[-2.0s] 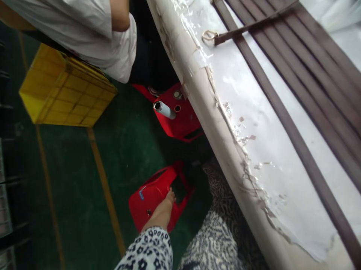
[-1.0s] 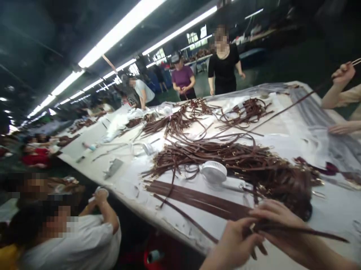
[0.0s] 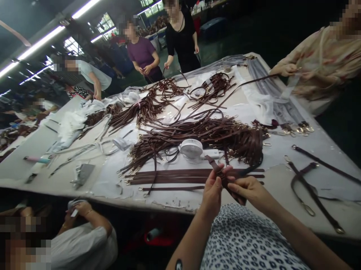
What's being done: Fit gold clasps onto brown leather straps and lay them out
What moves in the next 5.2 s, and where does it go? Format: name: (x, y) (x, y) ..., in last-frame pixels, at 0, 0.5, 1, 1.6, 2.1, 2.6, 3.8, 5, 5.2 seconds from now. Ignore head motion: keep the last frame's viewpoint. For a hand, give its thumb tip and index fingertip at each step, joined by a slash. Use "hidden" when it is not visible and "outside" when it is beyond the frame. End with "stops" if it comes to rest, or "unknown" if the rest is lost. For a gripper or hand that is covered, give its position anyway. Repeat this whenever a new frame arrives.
long brown leather strap with gold buckle: (196, 188) (199, 187) (201, 187) (203, 188) (199, 195) (193, 203) (195, 191) (195, 186) (194, 187)
left hand: (220, 176)/(222, 166) (217, 175)/(222, 176) (218, 178)/(225, 177) (228, 180)/(232, 172) unknown
right hand: (227, 184)/(236, 201) (228, 188)/(240, 204) (226, 186)/(237, 200) (236, 175)/(235, 183) unknown

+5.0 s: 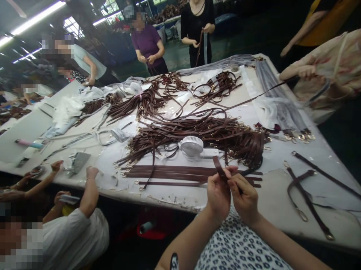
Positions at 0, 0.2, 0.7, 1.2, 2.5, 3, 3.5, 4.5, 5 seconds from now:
long brown leather strap with gold buckle: (196, 184) (196, 185) (197, 185) (199, 186) (195, 201) (197, 142) (200, 129) hidden hidden
long brown leather strap with gold clasp: (183, 178) (183, 178) (183, 178) (183, 178) (183, 178) (183, 178) (183, 178) (188, 174) (190, 175)
right hand: (230, 182)/(227, 187) (233, 182)/(229, 186) (240, 182)/(232, 178) (231, 187)/(229, 187) unknown

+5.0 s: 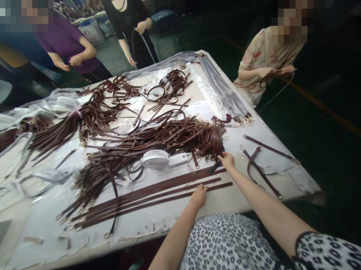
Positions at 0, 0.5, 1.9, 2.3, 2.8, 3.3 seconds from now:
long brown leather strap with gold clasp: (161, 200) (157, 202) (157, 202) (157, 202) (162, 200) (169, 202)
short brown leather strap with gold clasp: (218, 146) (220, 166) (226, 184) (222, 181) (287, 175) (249, 171)
left hand: (207, 197)/(209, 189) (215, 167)/(224, 170) (197, 175)/(193, 171) (197, 181)/(197, 177) (219, 186)/(218, 182) (224, 187)/(226, 186)
right hand: (220, 152)/(222, 154) (227, 185)/(227, 185) (262, 193)/(258, 186) (251, 177)/(251, 176) (284, 168)/(283, 169) (241, 171)/(237, 174)

